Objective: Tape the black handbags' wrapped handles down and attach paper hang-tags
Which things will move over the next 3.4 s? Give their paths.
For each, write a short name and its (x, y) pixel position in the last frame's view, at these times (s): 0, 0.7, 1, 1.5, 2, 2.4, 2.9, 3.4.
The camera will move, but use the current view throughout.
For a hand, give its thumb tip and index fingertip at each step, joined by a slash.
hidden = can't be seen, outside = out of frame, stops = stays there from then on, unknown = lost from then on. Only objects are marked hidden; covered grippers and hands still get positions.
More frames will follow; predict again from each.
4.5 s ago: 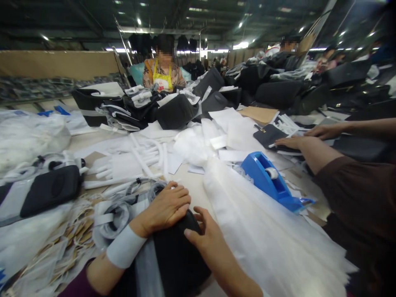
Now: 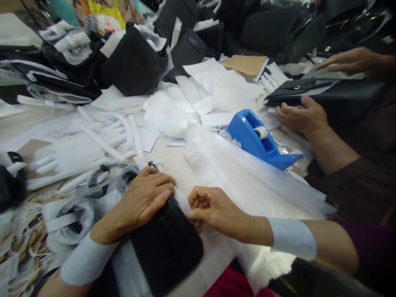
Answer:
black handbag with taped wrapped handles: (155, 243) (151, 251) (141, 266) (132, 268) (171, 276) outside outside outside
left hand: (169, 195)/(174, 200) (175, 194)/(169, 201) (170, 194)/(174, 193) (13, 284)/(20, 261) outside/(82, 292) outside outside outside
right hand: (188, 219)/(191, 211) (192, 220)/(190, 221) (153, 189)/(159, 156) (151, 196)/(159, 171) (177, 200)/(174, 176) outside outside outside

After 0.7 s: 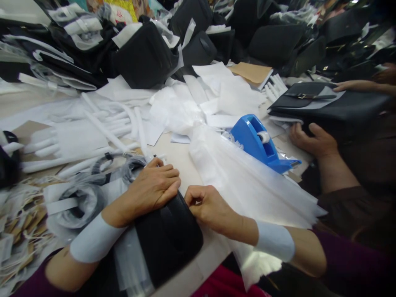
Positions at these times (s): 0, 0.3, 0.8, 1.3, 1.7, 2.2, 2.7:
black handbag with taped wrapped handles: (156, 239) (145, 253) (133, 256) (172, 266) outside outside outside
left hand: (182, 187)/(174, 194) (177, 187)/(180, 186) (20, 260)/(25, 238) outside/(84, 275) outside outside outside
right hand: (196, 214)/(195, 214) (164, 179)/(172, 149) (157, 188)/(165, 165) (183, 194)/(181, 171) outside outside outside

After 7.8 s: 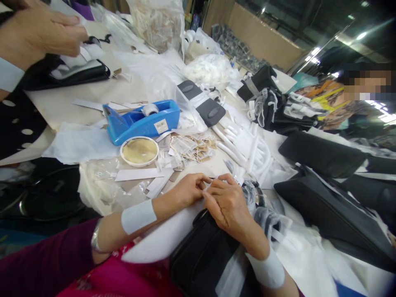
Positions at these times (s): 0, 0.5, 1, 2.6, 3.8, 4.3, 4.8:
black handbag with taped wrapped handles: (217, 260) (216, 262) (201, 245) outside hidden hidden (231, 80)
white foam strip: (166, 235) (168, 223) (186, 217) hidden hidden hidden hidden
left hand: (211, 199)/(213, 188) (163, 214)/(186, 212) (178, 220)/(184, 221) (217, 220)/(206, 194) unknown
right hand: (205, 192)/(208, 209) (195, 190)/(203, 204) (194, 187)/(195, 192) (301, 281)/(280, 274) unknown

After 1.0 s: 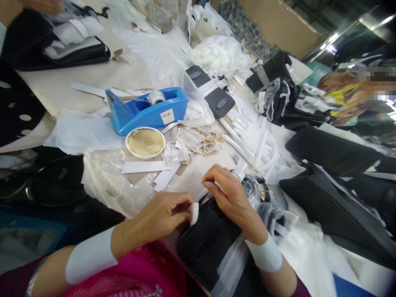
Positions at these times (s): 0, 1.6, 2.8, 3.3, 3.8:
black handbag with taped wrapped handles: (226, 252) outside hidden hidden (251, 66)
left hand: (186, 215)/(193, 216) (227, 217)/(214, 190) unknown
right hand: (204, 183)/(204, 188) (308, 277)/(285, 268) unknown

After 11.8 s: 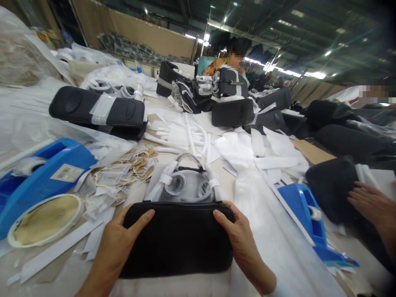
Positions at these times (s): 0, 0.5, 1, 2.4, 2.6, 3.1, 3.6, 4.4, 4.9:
black handbag with gold clasp: (177, 233) (180, 234) (186, 234) (198, 223) (201, 223) (179, 235) (178, 233) (175, 236) (173, 235)
left hand: (152, 210)/(143, 206) (156, 207)/(143, 203) (193, 217)/(193, 201) (183, 211)/(174, 202) (193, 216)/(184, 203) (192, 207)/(189, 202) (192, 208)/(187, 207) (187, 211)/(198, 198) (184, 211)/(199, 199)
right hand: (216, 212)/(216, 210) (213, 208)/(218, 209) (216, 210)/(219, 208) (225, 246)/(224, 235) (227, 227)/(234, 203) (215, 202)/(225, 189) (207, 185)/(206, 179) (206, 186)/(210, 194) (208, 187)/(205, 192)

